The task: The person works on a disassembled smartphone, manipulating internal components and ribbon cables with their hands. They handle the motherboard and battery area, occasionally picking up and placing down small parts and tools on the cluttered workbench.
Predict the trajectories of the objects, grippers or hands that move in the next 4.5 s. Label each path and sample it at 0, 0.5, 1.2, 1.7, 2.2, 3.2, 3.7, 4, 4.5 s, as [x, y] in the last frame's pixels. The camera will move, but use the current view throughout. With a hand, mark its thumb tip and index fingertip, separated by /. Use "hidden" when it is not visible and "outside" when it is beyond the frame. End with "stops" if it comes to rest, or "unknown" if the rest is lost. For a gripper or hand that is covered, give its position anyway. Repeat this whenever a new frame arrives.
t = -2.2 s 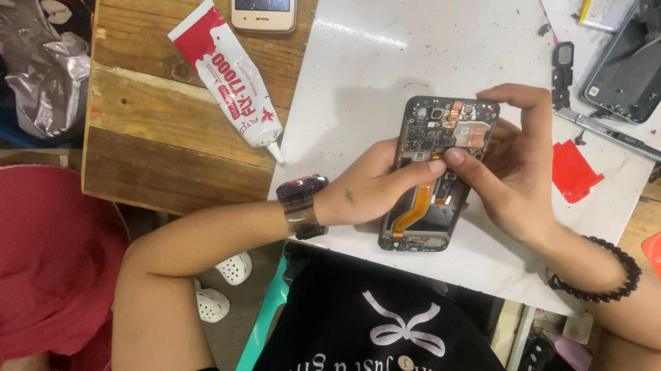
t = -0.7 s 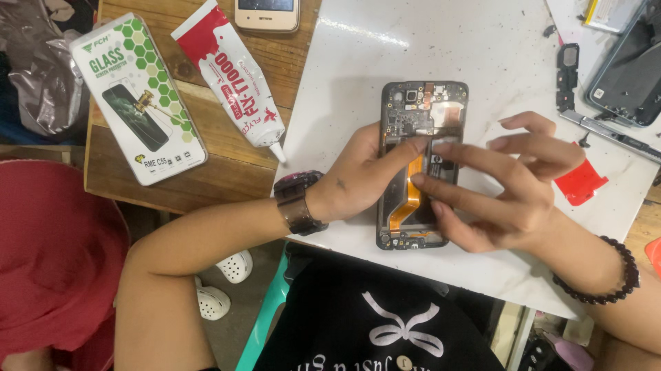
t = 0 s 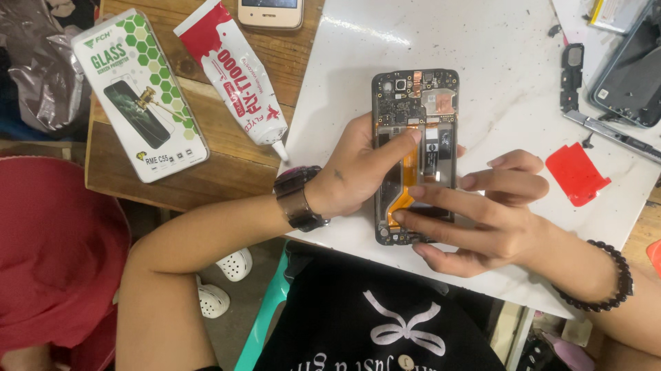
opened smartphone chassis with orange ribbon cable: [415, 157] [415, 156] [413, 151] [417, 146] [409, 127] [414, 100] stops
left hand: [415, 131]/[443, 115] [415, 132]/[443, 117] [412, 128]/[438, 119] [416, 127]/[430, 120] [408, 116]/[425, 107] [426, 142]/[429, 109] [432, 161]/[430, 108] [414, 100]/[432, 86] [400, 90]/[424, 82]
right hand: [419, 239]/[405, 222] [409, 242]/[400, 233] [410, 237]/[401, 220] [411, 231]/[408, 217] [412, 205]/[433, 159] [431, 186]/[457, 90] [427, 187]/[447, 103] [423, 175]/[443, 105] [420, 176]/[440, 109]

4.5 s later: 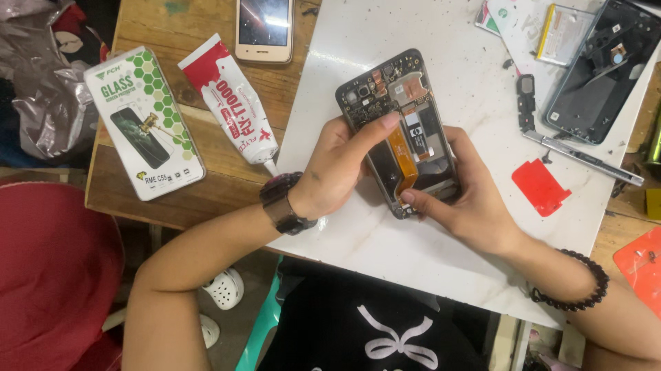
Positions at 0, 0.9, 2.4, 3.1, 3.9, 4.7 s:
opened smartphone chassis with orange ribbon cable: [399, 133] [405, 149] [400, 147] [399, 149] [399, 149] [405, 142]
left hand: [385, 122]/[405, 116] [397, 129]/[415, 127] [409, 177]/[405, 117] [406, 166]/[408, 127] [407, 194]/[410, 128] [413, 199]/[407, 115]
right hand: [405, 195]/[420, 138] [405, 191]/[405, 153] [408, 227]/[404, 137] [404, 229]/[401, 140] [410, 222]/[413, 125] [417, 216]/[425, 119]

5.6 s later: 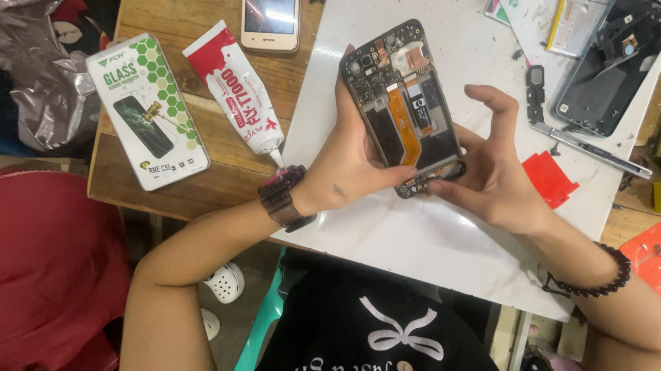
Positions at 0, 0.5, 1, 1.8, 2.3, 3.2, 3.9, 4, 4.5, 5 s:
opened smartphone chassis with orange ribbon cable: [403, 109] [403, 112] [418, 127] [390, 156] [388, 157] [394, 156] [392, 154] stops
dark phone back cover: [606, 63] [606, 63] [606, 63] [606, 63] [648, 58] outside outside stops
white phone battery with yellow edges: [574, 27] [574, 27] [574, 27] [574, 27] [574, 27] [574, 27] [564, 18] [557, 13] outside outside
white privacy glass backing sheet: [537, 34] [537, 34] [537, 34] [537, 34] [537, 34] [537, 34] [537, 34] [537, 34] outside [488, 8]
black motherboard cover with fingerprint sensor: [621, 46] [621, 46] [621, 46] [621, 46] [655, 36] outside hidden hidden hidden hidden
left hand: [413, 169]/[347, 55] [412, 173]/[350, 52] [419, 191]/[402, 80] [389, 131]/[390, 91] [395, 128]/[406, 100] [395, 124]/[417, 109] [387, 118]/[417, 110] [389, 117]/[426, 114] [385, 117]/[414, 101] [386, 115]/[416, 100]
right hand: [434, 184]/[467, 92] [422, 190]/[453, 93] [425, 165]/[433, 130] [467, 158]/[465, 132] [625, 60]/outside [612, 79]/outside [557, 54]/outside [552, 53]/outside [519, 39]/outside outside

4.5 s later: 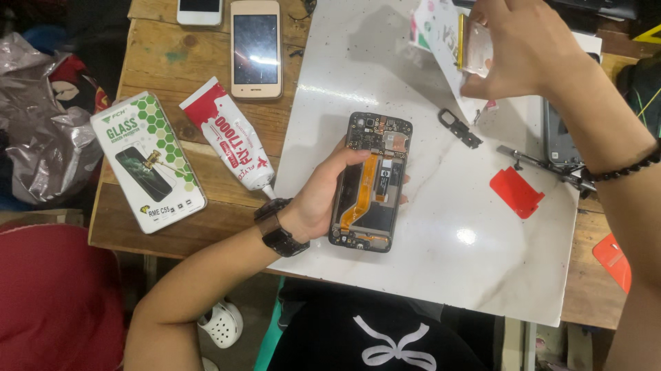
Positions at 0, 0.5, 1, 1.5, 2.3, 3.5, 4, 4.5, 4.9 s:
opened smartphone chassis with orange ribbon cable: [371, 182] [370, 181] [370, 180] [373, 176] [383, 183] [333, 126] [335, 129] [349, 144] [354, 147]
white phone battery with yellow edges: [476, 46] [474, 26] [499, 27] [487, 82] [442, 149] [479, 227] [533, 189] [528, 164] [524, 164]
white privacy glass backing sheet: [448, 57] [442, 73] stops
thin dark adhesive strand: hidden hidden hidden hidden hidden [403, 190] [408, 175] [414, 160] [414, 160]
left hand: [365, 152]/[388, 137] [365, 150]/[390, 136] [364, 149]/[386, 134] [373, 153]/[388, 131] [402, 199]/[409, 142] [325, 117]/[356, 91] [329, 113]/[358, 94] [347, 127]/[371, 100] [361, 143]/[377, 113]
right hand: [470, 84]/[476, 10] [497, 20]/[493, 9] [521, 6]/outside [523, 103]/[544, 83] [483, 162]/[473, 168] [405, 201]/[405, 186] [474, 138]/[485, 129] [470, 120]/[495, 117] [465, 127]/[490, 132]

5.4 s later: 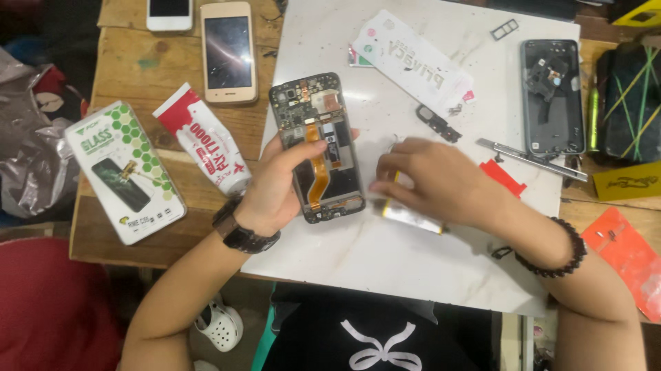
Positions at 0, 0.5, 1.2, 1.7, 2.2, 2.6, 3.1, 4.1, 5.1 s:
opened smartphone chassis with orange ribbon cable: [317, 147] [334, 152] [343, 155] [359, 175] [361, 195] [359, 203] [363, 212] [372, 226] [372, 226]
dark phone back cover: [553, 98] [553, 98] [547, 101] [526, 86] [508, 90] stops
white phone battery with yellow edges: [415, 204] [435, 190] stops
silver utility knife: [533, 160] [533, 160] [533, 160] [533, 160] [529, 156] [524, 170] [494, 199] [501, 195] [501, 195]
black motherboard cover with fingerprint sensor: [546, 79] [546, 79] [542, 82] [521, 65] [497, 68] [497, 68] [497, 68] [497, 68] [512, 69]
left hand: [320, 144]/[335, 115] [328, 147]/[335, 123] [303, 136]/[303, 106] [318, 144]/[322, 112] [321, 162]/[320, 143] [318, 237]/[333, 146] [317, 243]/[327, 165] [336, 269]/[322, 185] [347, 270]/[340, 182]
right hand: [374, 189]/[387, 180] [609, 54]/[615, 42] [511, 112]/[578, 35] [502, 84]/[546, 38] [557, 165]/[557, 139] [538, 192]/[539, 179] [514, 205]/[518, 196] [586, 72]/[586, 57] [518, 102]/[530, 43]

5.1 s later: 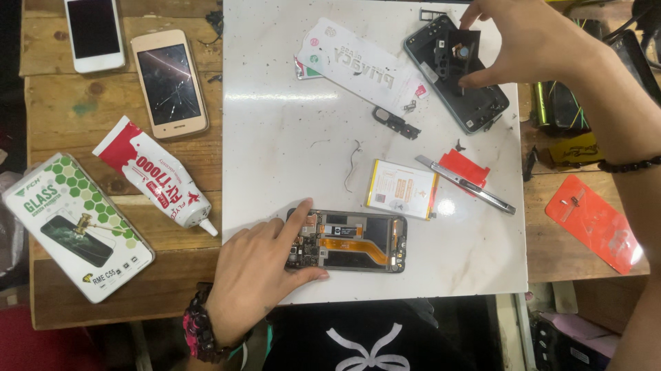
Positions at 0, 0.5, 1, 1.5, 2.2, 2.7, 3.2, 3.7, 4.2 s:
black motherboard cover with fingerprint sensor: [458, 55] [447, 62] [450, 66] [459, 59] [447, 88] stops
left hand: [329, 283]/[307, 194] [328, 281]/[302, 194] [327, 278]/[296, 194] [328, 264]/[301, 201] [375, 286]/[379, 246] [373, 273]/[373, 241] [364, 277]/[371, 247] [371, 276]/[372, 249] [373, 277]/[375, 253]
right hand: [469, 85]/[470, 26] [472, 68]/[473, 43] [471, 70]/[475, 61] [494, 67]/[493, 55] [519, 95]/[506, 97] [522, 108]/[512, 94] [418, 227]/[402, 236] [399, 216]/[387, 219] [393, 214]/[394, 208]

